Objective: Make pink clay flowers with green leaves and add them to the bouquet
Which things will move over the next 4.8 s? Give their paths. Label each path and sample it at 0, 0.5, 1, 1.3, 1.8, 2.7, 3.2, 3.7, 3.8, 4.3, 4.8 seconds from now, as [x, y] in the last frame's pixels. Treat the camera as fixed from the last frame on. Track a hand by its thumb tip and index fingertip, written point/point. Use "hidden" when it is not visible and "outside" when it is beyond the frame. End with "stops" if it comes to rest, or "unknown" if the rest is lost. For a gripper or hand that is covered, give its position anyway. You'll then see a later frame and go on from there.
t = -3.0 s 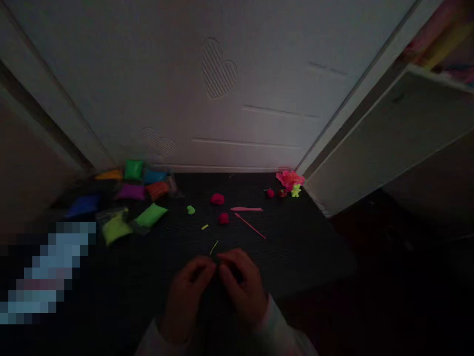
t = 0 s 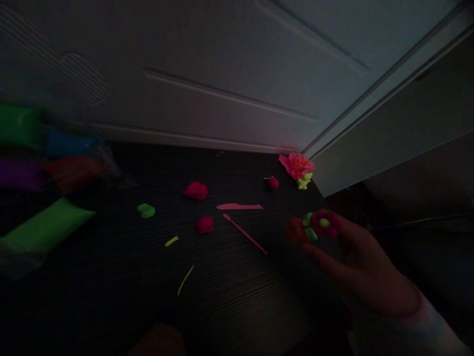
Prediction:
small pink clay flower with green leaves: [323, 223] hidden [187, 294] hidden hidden hidden hidden hidden hidden hidden hidden
small brown clay flowerpot: [295, 230] [224, 288] [197, 297] [146, 320] hidden hidden hidden hidden hidden hidden hidden
right hand: [301, 248]/[295, 233] [238, 266]/[241, 256] [209, 273]/[210, 260] [199, 284]/[197, 266] [204, 287]/[190, 276] [197, 302]/[191, 271] [196, 300]/[194, 266] [211, 281]/[202, 274] [211, 278]/[205, 266] [199, 295]/[186, 269] [200, 294]/[181, 276]

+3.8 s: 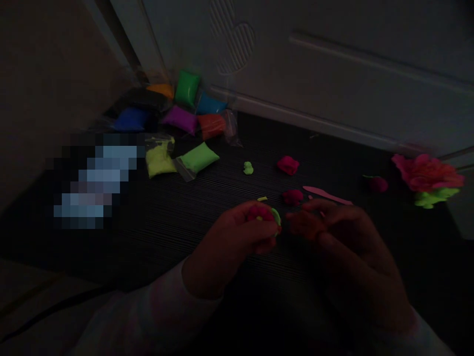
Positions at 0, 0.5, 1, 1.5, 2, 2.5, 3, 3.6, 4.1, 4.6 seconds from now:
small brown clay flowerpot: [307, 224] [300, 229] [294, 231] [289, 229] stops
left hand: [283, 227]/[278, 225] [279, 231]/[276, 226] [279, 229]/[276, 224] [279, 226]/[276, 222] [277, 222]/[274, 221] [278, 223]/[276, 220] [280, 224]/[276, 223] [279, 214]/[274, 208] [280, 217]/[277, 215] [282, 219]/[281, 221]
right hand: [318, 235]/[319, 222] [300, 243]/[302, 217] [293, 245]/[293, 221] [290, 241]/[288, 221] [289, 244]/[287, 219] [289, 243]/[287, 220] [288, 242]/[284, 220] [287, 243]/[293, 217] [286, 243]/[289, 220] [288, 242]/[289, 221]

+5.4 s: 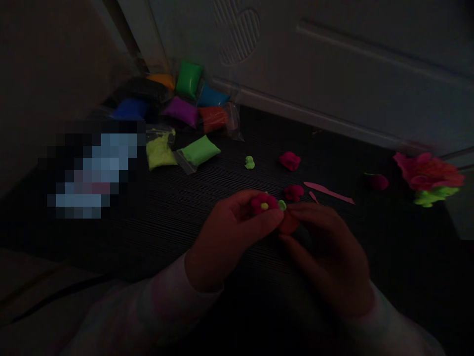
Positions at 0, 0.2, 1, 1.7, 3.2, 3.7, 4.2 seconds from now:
small pink clay flower with green leaves: [265, 205] [263, 206] [265, 206] [278, 204] [290, 199] [276, 208] [275, 210]
small brown clay flowerpot: [288, 222] [286, 223] [290, 220] [301, 219] [305, 212] [301, 212] [298, 214]
left hand: [283, 209]/[281, 205] [281, 212]/[279, 207] [284, 221]/[281, 210] [275, 204]/[274, 199] [281, 210]/[277, 194] [286, 213]/[282, 208] [282, 213]/[286, 214]
right hand: [285, 239]/[290, 215] [283, 238]/[286, 216] [289, 238]/[294, 215] [295, 236]/[310, 212] [300, 229]/[312, 204] [296, 227]/[304, 210] [293, 227]/[302, 213]

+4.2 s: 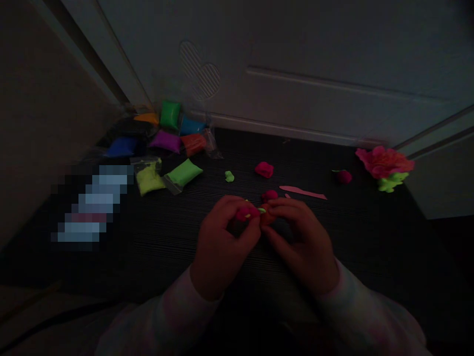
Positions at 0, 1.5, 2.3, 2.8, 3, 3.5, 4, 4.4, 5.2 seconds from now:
small pink clay flower with green leaves: [248, 215] [249, 210] [264, 206] [267, 207] [278, 197] [383, 178] [376, 173] [376, 174] [372, 176]
small brown clay flowerpot: [267, 216] [267, 211] [270, 212] [272, 212] [282, 203] [377, 188] [366, 183] stops
left hand: [254, 217]/[256, 217] [256, 221]/[251, 200] [259, 218]/[254, 195] [257, 218]/[253, 196] [256, 216]/[249, 195] [255, 213]/[245, 200] [255, 215]/[246, 204] [256, 215]/[247, 206] [232, 219]/[234, 220]
right hand: [266, 227]/[266, 214] [268, 222]/[268, 205] [268, 224]/[268, 206] [266, 224]/[266, 206] [279, 214]/[285, 196] [374, 184]/[378, 186] [361, 184]/[364, 186] [362, 184]/[367, 186] [281, 219]/[275, 216]

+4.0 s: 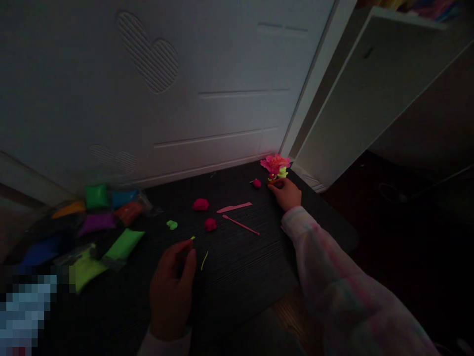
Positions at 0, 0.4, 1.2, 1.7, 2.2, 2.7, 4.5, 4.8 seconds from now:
tiny black clay bit: hidden hidden hidden hidden hidden hidden [196, 317] [183, 322]
left hand: [194, 250]/[190, 244] [194, 250]/[191, 245] [181, 263]/[185, 263] [179, 236]/[183, 236] [177, 271]/[187, 264] [182, 279]/[189, 264] [150, 275]/[182, 238] [138, 282]/[171, 244]
right hand: [269, 185]/[273, 185] [269, 185]/[274, 184] [218, 241]/[214, 241] [213, 223]/[208, 221] [215, 236]/[206, 237] [216, 236]/[208, 236] [187, 303]/[100, 314] outside/[158, 340]

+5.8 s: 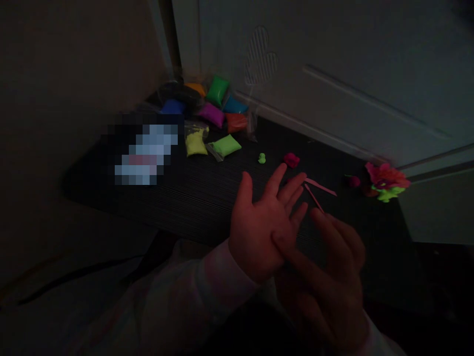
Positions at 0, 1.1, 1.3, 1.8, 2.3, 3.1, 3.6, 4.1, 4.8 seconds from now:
tiny black clay bit: hidden hidden [280, 231] [304, 252] [317, 271] hidden hidden [303, 258] [310, 262]
left hand: [247, 172]/[289, 162] [249, 171]/[295, 162] [252, 170]/[305, 161] [266, 161]/[339, 147] [269, 164]/[347, 145] [253, 167]/[309, 142] [251, 169]/[305, 144] [252, 164]/[314, 143] [251, 166]/[313, 146]
right hand: [294, 300]/[276, 233] [309, 298]/[290, 231] [329, 311]/[303, 236] unknown

